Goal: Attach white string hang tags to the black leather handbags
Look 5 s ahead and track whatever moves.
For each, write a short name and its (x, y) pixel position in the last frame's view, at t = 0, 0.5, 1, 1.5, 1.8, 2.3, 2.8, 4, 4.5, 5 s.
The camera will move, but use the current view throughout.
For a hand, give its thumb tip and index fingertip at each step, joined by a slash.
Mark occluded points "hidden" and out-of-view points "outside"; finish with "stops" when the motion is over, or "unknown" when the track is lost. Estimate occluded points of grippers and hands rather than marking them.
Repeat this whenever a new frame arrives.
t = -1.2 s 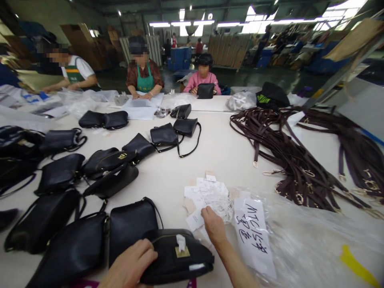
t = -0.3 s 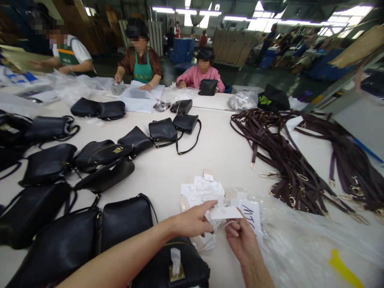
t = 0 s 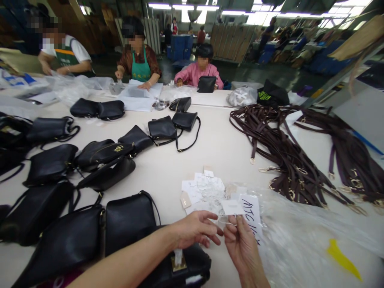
black leather handbag with gold zipper and clasp: (177, 266) (177, 266) (177, 266) (177, 266) (177, 266) (177, 266) (177, 266) (177, 266) (179, 258) (180, 257)
white string hang tag: (233, 207) (248, 238) (248, 273) (246, 283) (244, 281) (238, 275) (232, 270) (221, 278) (214, 263) (211, 272)
left hand: (218, 238)/(216, 214) (211, 238)/(211, 246) (210, 246)/(212, 254) (211, 242)/(215, 248) (211, 246)/(217, 253) (219, 254)/(226, 258) (228, 270)/(234, 271) (222, 261)/(223, 270) (213, 266)/(212, 269) (211, 269)/(214, 276)
right hand: (238, 216)/(238, 218) (243, 241)/(241, 237) (245, 275)/(238, 265) (243, 280)/(236, 270) (241, 280)/(235, 273) (233, 283)/(231, 286) outside (227, 271)/outside (215, 261)/(211, 264) (215, 269)/(213, 279)

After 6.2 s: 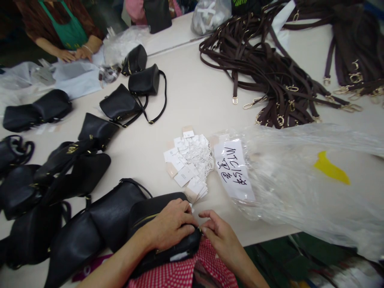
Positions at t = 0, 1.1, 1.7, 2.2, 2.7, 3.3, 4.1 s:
white string hang tag: (199, 227) (202, 217) (203, 213) (200, 221) (202, 214) (200, 210) (197, 206)
left hand: (196, 229)/(199, 231) (199, 206)/(201, 212) (206, 210)/(203, 214) (200, 204)/(199, 209) (199, 214)/(204, 210) (198, 208)/(201, 206) (194, 203)/(198, 204)
right hand: (202, 227)/(198, 219) (216, 207)/(215, 193) (219, 202)/(210, 200) (211, 208)/(208, 210) (207, 208)/(204, 210) (205, 206)/(204, 208) (200, 204)/(197, 208)

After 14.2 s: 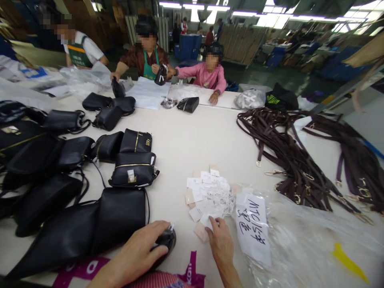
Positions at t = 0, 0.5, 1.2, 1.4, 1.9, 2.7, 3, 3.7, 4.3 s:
black leather handbag with gold zipper and clasp: (153, 246) (155, 248) (154, 247) (147, 255) (147, 255) (147, 255) (158, 236) (157, 240) (156, 241)
white string hang tag: (215, 224) (215, 224) (221, 246) (231, 268) (226, 265) (186, 233) (182, 237) (175, 235) (176, 235)
left hand: (162, 249)/(171, 227) (163, 246)/(171, 227) (173, 248)/(181, 227) (211, 252)/(234, 241) (188, 229)/(190, 236) (182, 223)/(181, 230) (173, 249)/(170, 237) (168, 236)/(172, 237) (170, 243)/(174, 243)
right hand: (212, 228)/(210, 219) (209, 221)/(207, 215) (228, 238)/(225, 239) (234, 244)/(232, 251) (228, 262)/(226, 268) (187, 234)/(185, 246) (183, 234)/(179, 245) (178, 233)/(176, 244) (178, 236)/(173, 242)

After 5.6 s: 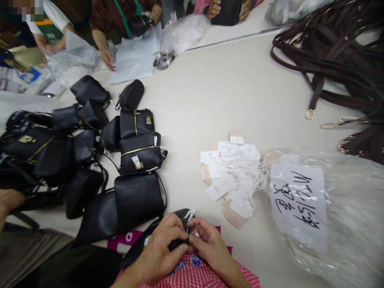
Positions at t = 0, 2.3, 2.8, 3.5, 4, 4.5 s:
black leather handbag with gold zipper and clasp: (161, 240) hidden hidden (141, 259) stops
white string hang tag: (188, 230) hidden hidden (196, 231) (194, 228) (199, 235)

